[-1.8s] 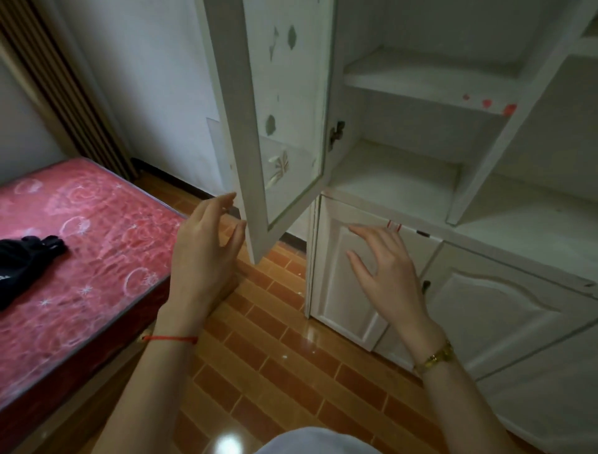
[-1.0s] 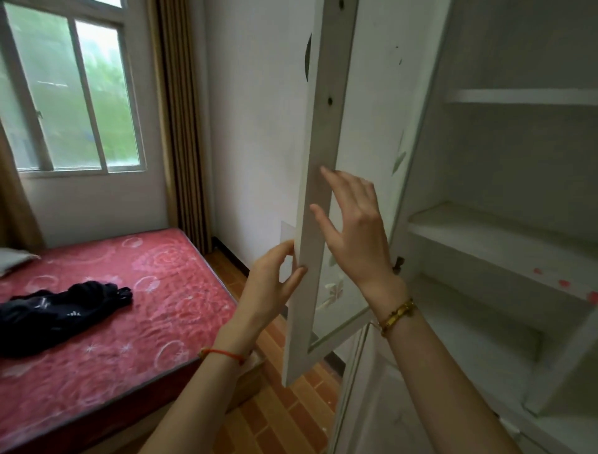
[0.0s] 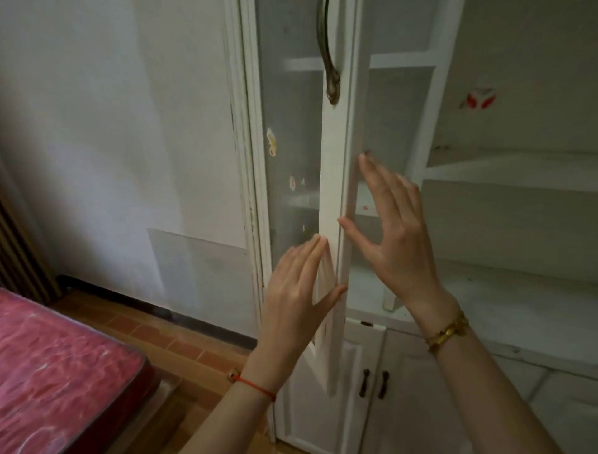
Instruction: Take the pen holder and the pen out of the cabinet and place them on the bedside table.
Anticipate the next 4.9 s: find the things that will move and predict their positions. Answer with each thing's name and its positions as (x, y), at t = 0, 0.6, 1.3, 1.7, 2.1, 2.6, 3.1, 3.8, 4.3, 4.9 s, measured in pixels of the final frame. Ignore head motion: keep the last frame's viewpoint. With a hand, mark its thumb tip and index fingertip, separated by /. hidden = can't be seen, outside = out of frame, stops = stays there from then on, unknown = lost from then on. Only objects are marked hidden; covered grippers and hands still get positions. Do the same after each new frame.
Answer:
white glass cabinet door with yellow and red stickers: (299, 103) (341, 87) (344, 92) (338, 97) (338, 97) (338, 97) (338, 97) hidden hidden hidden
left hand: (345, 287)/(322, 242) (401, 238)/(387, 206) (403, 224)/(392, 196) (391, 237)/(390, 214) (381, 315)/(385, 292) outside outside outside outside outside
right hand: (343, 212)/(370, 159) (415, 183)/(435, 141) (418, 173)/(433, 136) (438, 209)/(448, 181) (493, 355)/(508, 325) outside unknown

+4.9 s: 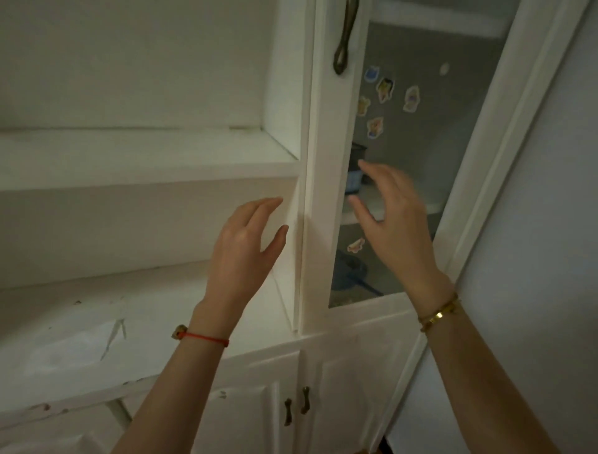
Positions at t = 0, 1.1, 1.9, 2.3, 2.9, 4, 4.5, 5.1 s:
white glass cabinet door with a cluster of stickers: (416, 122) (442, 28) (505, 51) outside outside (548, 170) stops
left hand: (281, 229)/(276, 201) (319, 195)/(308, 154) (408, 245)/(399, 189) (524, 298)/(516, 221) outside outside (408, 276)/(394, 244) (353, 184)/(327, 156)
right hand: (355, 196)/(364, 165) (344, 45)/(355, 32) (484, 44)/outside (560, 166)/outside outside outside (506, 251)/(506, 220) (374, 183)/(381, 175)

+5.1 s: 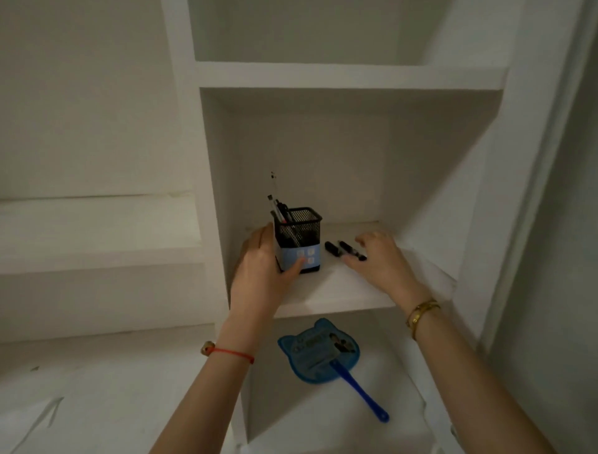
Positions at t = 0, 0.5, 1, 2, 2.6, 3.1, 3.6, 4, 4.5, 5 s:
black mesh pen holder with blue label: (299, 241) (299, 242) (303, 261) outside hidden hidden hidden hidden hidden hidden
pair of black-capped pens: (346, 250) (347, 251) (361, 261) outside hidden hidden hidden hidden hidden hidden
left hand: (302, 258)/(272, 223) (306, 262)/(273, 222) (313, 287)/(277, 247) outside unknown
right hand: (343, 253)/(357, 241) (353, 259)/(357, 256) (365, 268)/(363, 261) outside outside unknown

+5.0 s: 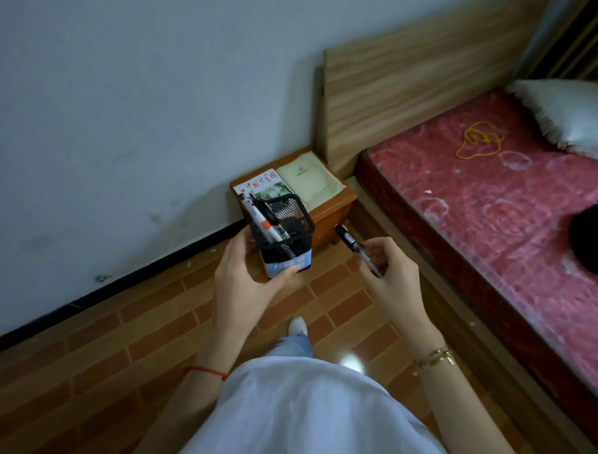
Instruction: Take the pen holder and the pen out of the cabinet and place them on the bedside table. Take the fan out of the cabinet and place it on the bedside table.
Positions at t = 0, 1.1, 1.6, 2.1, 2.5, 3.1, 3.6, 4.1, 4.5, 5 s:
black mesh pen holder with blue label: (283, 236) (255, 138) (255, 177) (255, 186) (256, 190) (256, 180) stops
pair of black-capped pens: (359, 251) (285, 132) (273, 174) (271, 184) (270, 185) (275, 181) (275, 181) (275, 181) (275, 181) hidden
left hand: (296, 267)/(260, 228) (266, 143)/(243, 138) (264, 180)/(247, 178) (264, 189)/(249, 183) (265, 192)/(251, 188) (251, 180)/(242, 175) (241, 134)/(232, 127) (240, 121)/(227, 112) (237, 120)/(222, 113) (234, 163)/(216, 158)
right hand: (361, 262)/(363, 247) (289, 139)/(287, 132) (277, 179)/(276, 174) (274, 190)/(273, 184) (275, 190)/(274, 186) (286, 157)/(284, 152) (293, 108)/(287, 99) (297, 101)/(290, 90) (298, 98)/(291, 88) (275, 117)/(262, 108)

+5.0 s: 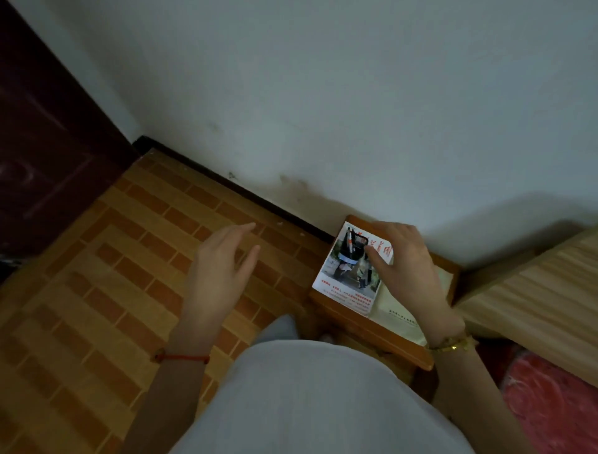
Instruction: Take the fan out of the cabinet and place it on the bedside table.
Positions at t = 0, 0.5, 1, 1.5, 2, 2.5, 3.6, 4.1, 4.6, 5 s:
left hand: (255, 249)/(252, 226) (71, 333)/(56, 313) outside outside outside outside unknown
right hand: (369, 248)/(372, 224) (201, 252)/(194, 232) outside outside outside outside unknown

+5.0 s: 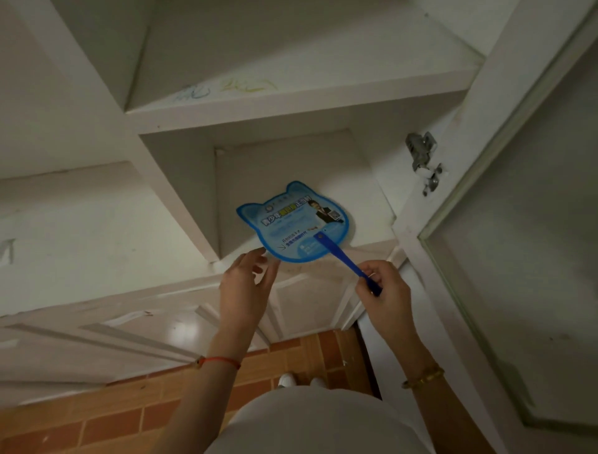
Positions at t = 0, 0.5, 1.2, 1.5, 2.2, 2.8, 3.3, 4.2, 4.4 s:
blue cat-shaped hand fan: (295, 223) (282, 243) (198, 326) outside outside outside hidden hidden hidden
left hand: (275, 260)/(267, 252) (257, 282)/(263, 268) (172, 417)/(158, 395) outside outside unknown
right hand: (360, 282)/(359, 271) (356, 306)/(357, 293) (278, 393)/(275, 381) outside outside outside unknown

